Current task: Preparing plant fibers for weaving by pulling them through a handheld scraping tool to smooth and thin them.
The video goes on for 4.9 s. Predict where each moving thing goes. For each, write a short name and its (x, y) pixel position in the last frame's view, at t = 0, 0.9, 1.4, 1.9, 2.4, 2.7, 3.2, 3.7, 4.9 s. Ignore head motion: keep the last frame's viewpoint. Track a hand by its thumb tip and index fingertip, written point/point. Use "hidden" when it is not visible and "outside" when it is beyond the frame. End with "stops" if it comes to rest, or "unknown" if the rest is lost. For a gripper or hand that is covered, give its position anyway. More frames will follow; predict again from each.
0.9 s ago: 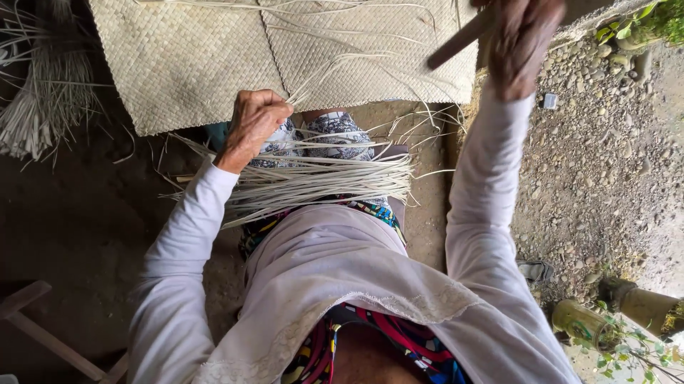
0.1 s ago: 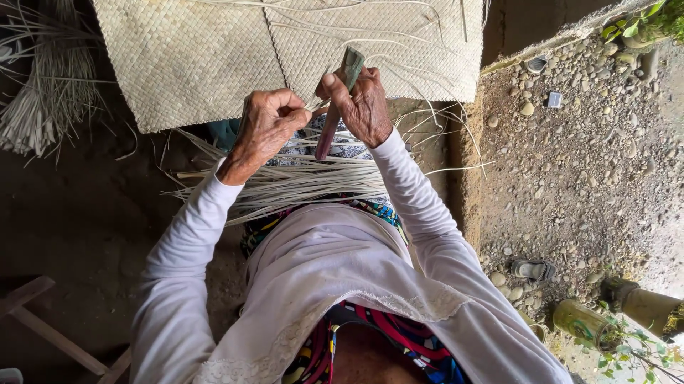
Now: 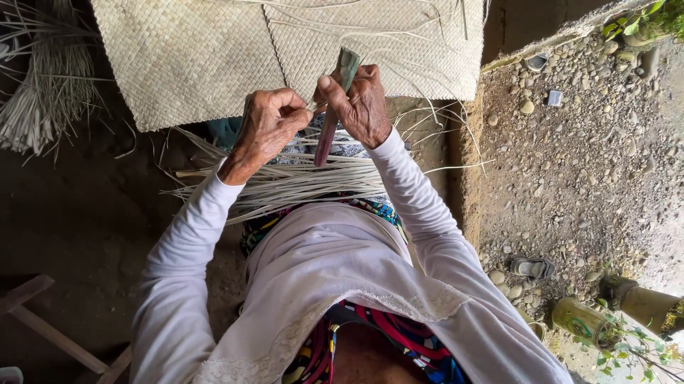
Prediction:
flat green-brown scraping stick: (336, 107) (330, 117) (347, 86) (523, 27) (328, 123) (315, 119) (365, 66) (507, 39) (312, 96)
small bunch of pale fiber strips: (342, 94) (350, 100) (340, 89) (349, 120) (344, 109) (344, 108) (338, 88) (317, 121) (331, 90)
left hand: (305, 113)/(303, 116) (309, 121)/(301, 133) (310, 120)/(302, 135) (278, 152)/(269, 164) (292, 141)/(281, 157) (302, 129)/(293, 139) (298, 136)/(293, 146) (255, 153)/(253, 159) (293, 119)/(284, 138)
right hand: (320, 81)/(315, 99) (308, 89)/(335, 111) (331, 53)/(349, 77) (527, 6)/(524, 44) (303, 118)/(305, 112) (284, 110)/(312, 119) (348, 34)/(367, 59) (517, 12)/(512, 48) (291, 72)/(317, 95)

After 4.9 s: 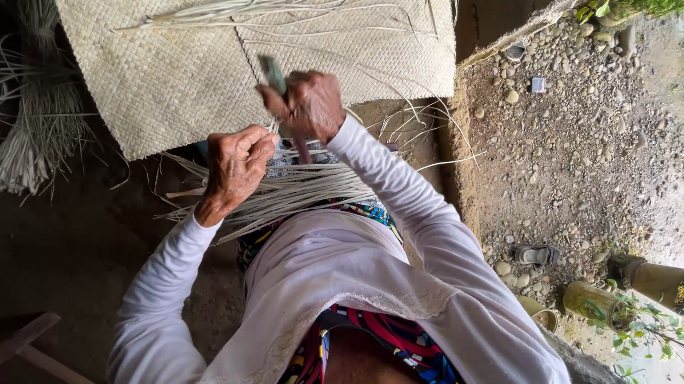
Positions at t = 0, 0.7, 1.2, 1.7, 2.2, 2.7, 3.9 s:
flat green-brown scraping stick: (287, 109) (487, 54) (291, 130) (319, 67) (488, 49) (338, 149) (381, 121)
small bunch of pale fiber strips: (305, 101) (270, 132) (269, 114) (292, 107) (324, 169) (306, 144) (283, 146)
left hand: (270, 134)/(264, 152) (210, 174)/(218, 189) (256, 137)/(265, 138) (276, 148)/(283, 157) (259, 227)/(257, 242) (296, 162)/(287, 184) (271, 154)/(260, 183)
right hand: (263, 88)/(292, 107) (489, 14)/(489, 42) (260, 131)/(247, 123) (310, 38)/(317, 48) (506, 15)/(490, 45) (323, 139)/(320, 115) (405, 107)/(384, 97)

